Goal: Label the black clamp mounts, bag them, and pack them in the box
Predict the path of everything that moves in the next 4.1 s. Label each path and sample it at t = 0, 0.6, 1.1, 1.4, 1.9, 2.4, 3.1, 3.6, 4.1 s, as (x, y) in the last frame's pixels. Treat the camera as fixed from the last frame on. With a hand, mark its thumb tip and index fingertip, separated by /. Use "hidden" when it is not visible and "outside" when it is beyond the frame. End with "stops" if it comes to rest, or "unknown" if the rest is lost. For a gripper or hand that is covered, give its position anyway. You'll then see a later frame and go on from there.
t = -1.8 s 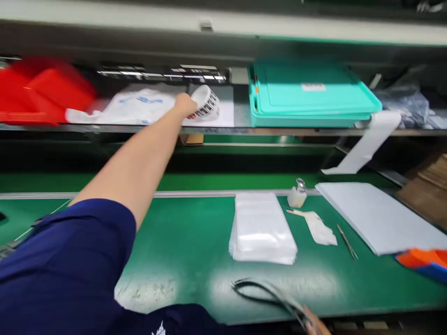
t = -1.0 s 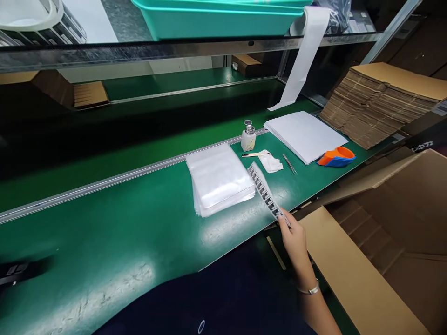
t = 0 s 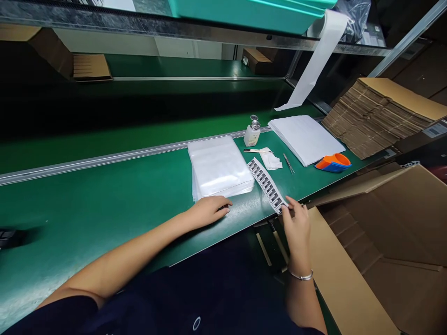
strip of barcode labels: (268, 186) (224, 190) (195, 211) (197, 205) (185, 212) (184, 217) (262, 175) (257, 177) (257, 177)
left hand: (228, 208)/(233, 206) (226, 173)/(232, 174) (206, 201)/(214, 187) (198, 202)/(204, 194) (188, 207)/(201, 201) (188, 213)/(202, 213) (220, 196)/(226, 179) (200, 195)/(205, 181) (30, 221)/(6, 225)
right hand: (284, 205)/(284, 198) (213, 224)/(203, 222) (222, 202)/(222, 188) (236, 184)/(235, 176) (231, 188)/(231, 177) (219, 204)/(215, 204) (274, 188)/(272, 187) (241, 180)/(243, 172) (199, 183)/(205, 173)

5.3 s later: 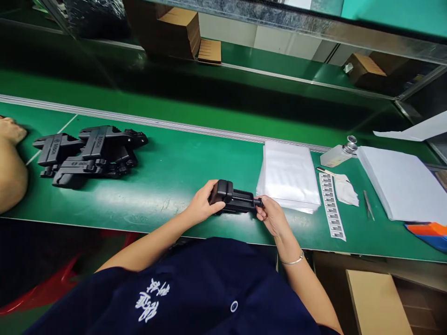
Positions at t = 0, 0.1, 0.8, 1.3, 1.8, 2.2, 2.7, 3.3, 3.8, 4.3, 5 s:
black clamp mount: (234, 198) (232, 201) (242, 206) (238, 210) (250, 215) (244, 213) (242, 205) (243, 205) (244, 197) (245, 196) (246, 192)
left hand: (227, 199)/(223, 184) (223, 188)/(223, 187) (229, 218)/(229, 189) (224, 225)/(227, 190) (233, 232)/(238, 189) (231, 227)/(237, 195) (233, 216)/(229, 189) (234, 199)/(230, 185) (228, 182)/(232, 181) (228, 185)/(234, 179) (232, 196)/(232, 176)
right hand: (263, 197)/(254, 201) (259, 202)/(255, 198) (265, 215)/(262, 200) (259, 219)/(261, 198) (268, 227)/(278, 204) (263, 222)/(268, 199) (277, 204)/(270, 203) (273, 208)/(269, 199) (267, 202)/(264, 198) (274, 194)/(270, 200) (274, 189)/(265, 192)

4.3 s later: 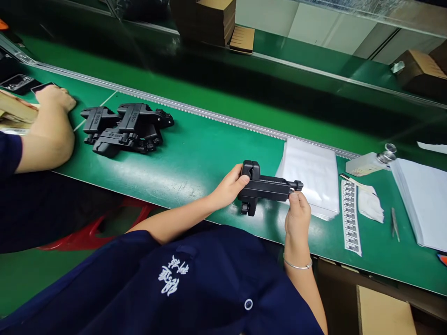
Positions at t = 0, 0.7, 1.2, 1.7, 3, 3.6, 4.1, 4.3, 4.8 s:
strip of barcode labels: (350, 216) (350, 216) (350, 216) (350, 216) (350, 216) (354, 205) (344, 215) (336, 216) (335, 233)
black clamp mount: (264, 188) (266, 185) (255, 169) (275, 187) (265, 193) (249, 193) (253, 184) stops
left hand: (249, 174)/(253, 170) (252, 185)/(252, 167) (232, 149)/(240, 156) (256, 167)/(263, 163) (247, 170)/(256, 185) (258, 167)/(264, 175) (276, 182)/(277, 170) (314, 226)/(312, 224) (316, 251)/(329, 245)
right hand: (292, 192)/(286, 198) (293, 187)/(282, 189) (279, 200)/(269, 189) (292, 197)/(291, 185) (290, 200)/(289, 197) (348, 218)/(353, 211) (364, 251)/(368, 254) (341, 248)/(340, 253) (331, 262)/(331, 260)

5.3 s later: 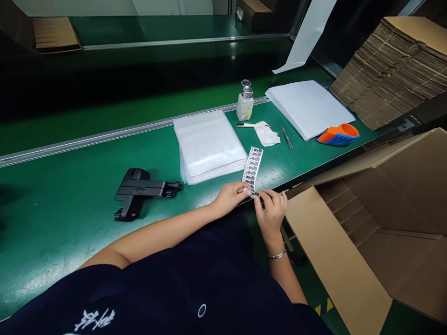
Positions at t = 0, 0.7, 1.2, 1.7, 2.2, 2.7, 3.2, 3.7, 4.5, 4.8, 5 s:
black clamp mount: (142, 189) (141, 193) (147, 202) stops
small barcode label: (256, 195) (259, 171) (153, 202) (154, 203) stops
left hand: (251, 193)/(252, 192) (151, 174)/(164, 166) (141, 204)/(149, 192) (140, 204)/(148, 191) (140, 204)/(148, 191) (140, 204)/(148, 192) (140, 204)/(148, 191) (141, 203)/(148, 191) (140, 219)/(152, 212) (153, 213)/(163, 205) (145, 216)/(156, 210)
right hand: (256, 195)/(256, 194) (255, 178)/(259, 173) (154, 195)/(160, 201) (156, 196)/(161, 202) (155, 197)/(161, 204) (156, 196)/(162, 203) (156, 196)/(161, 203) (155, 196)/(161, 203) (165, 200)/(158, 189) stops

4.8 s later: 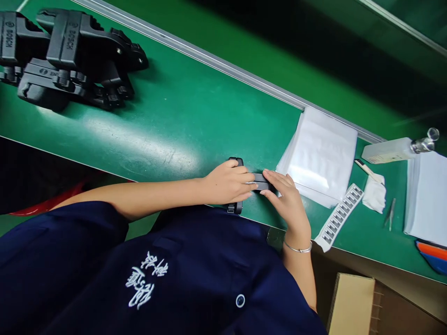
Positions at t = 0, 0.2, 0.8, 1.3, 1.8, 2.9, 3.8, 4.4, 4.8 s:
black clamp mount: (249, 182) (248, 182) (252, 187) (368, 218) (369, 217) (316, 207) (325, 234) (288, 217) (268, 183)
clear plastic bag: hidden hidden hidden hidden (326, 159) (251, 136) (252, 134) (250, 142) (239, 146)
small barcode label: (251, 185) (249, 185) (253, 190) (364, 226) (367, 223) hidden hidden hidden hidden
left hand: (248, 193)/(253, 188) (243, 192)/(247, 188) (238, 133)/(245, 134) (299, 189)/(298, 188) (300, 157)/(298, 161) (236, 167)/(232, 167) (241, 162)/(236, 165) (242, 173)/(242, 179) (240, 176)/(243, 178)
right hand: (261, 189)/(260, 173) (261, 189)/(260, 173) (262, 198)/(265, 178) (357, 235)/(416, 241) (360, 233)/(420, 240) (343, 219)/(357, 202) (340, 216)/(321, 194) (302, 205)/(288, 186) (276, 193)/(284, 184)

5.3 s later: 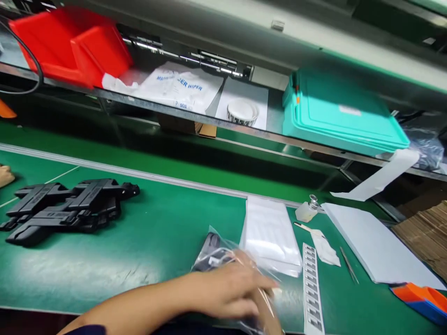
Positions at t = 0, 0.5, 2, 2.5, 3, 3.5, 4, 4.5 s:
black clamp mount: (217, 259) (204, 275) hidden hidden hidden hidden hidden hidden
black clamp mount: (94, 195) (94, 195) hidden (99, 196) (204, 228) (216, 261) (218, 263) (225, 263)
clear plastic bag: (234, 274) (218, 254) hidden hidden hidden hidden hidden hidden
left hand: (255, 313)/(274, 290) (217, 262)/(220, 226) (262, 283)/(265, 276) (105, 189)/(96, 197) (205, 240)/(209, 231) (205, 247)/(208, 241) (205, 249)/(212, 240) (205, 275)/(211, 243)
right hand: (227, 275)/(222, 256) (255, 267)/(254, 241) unknown

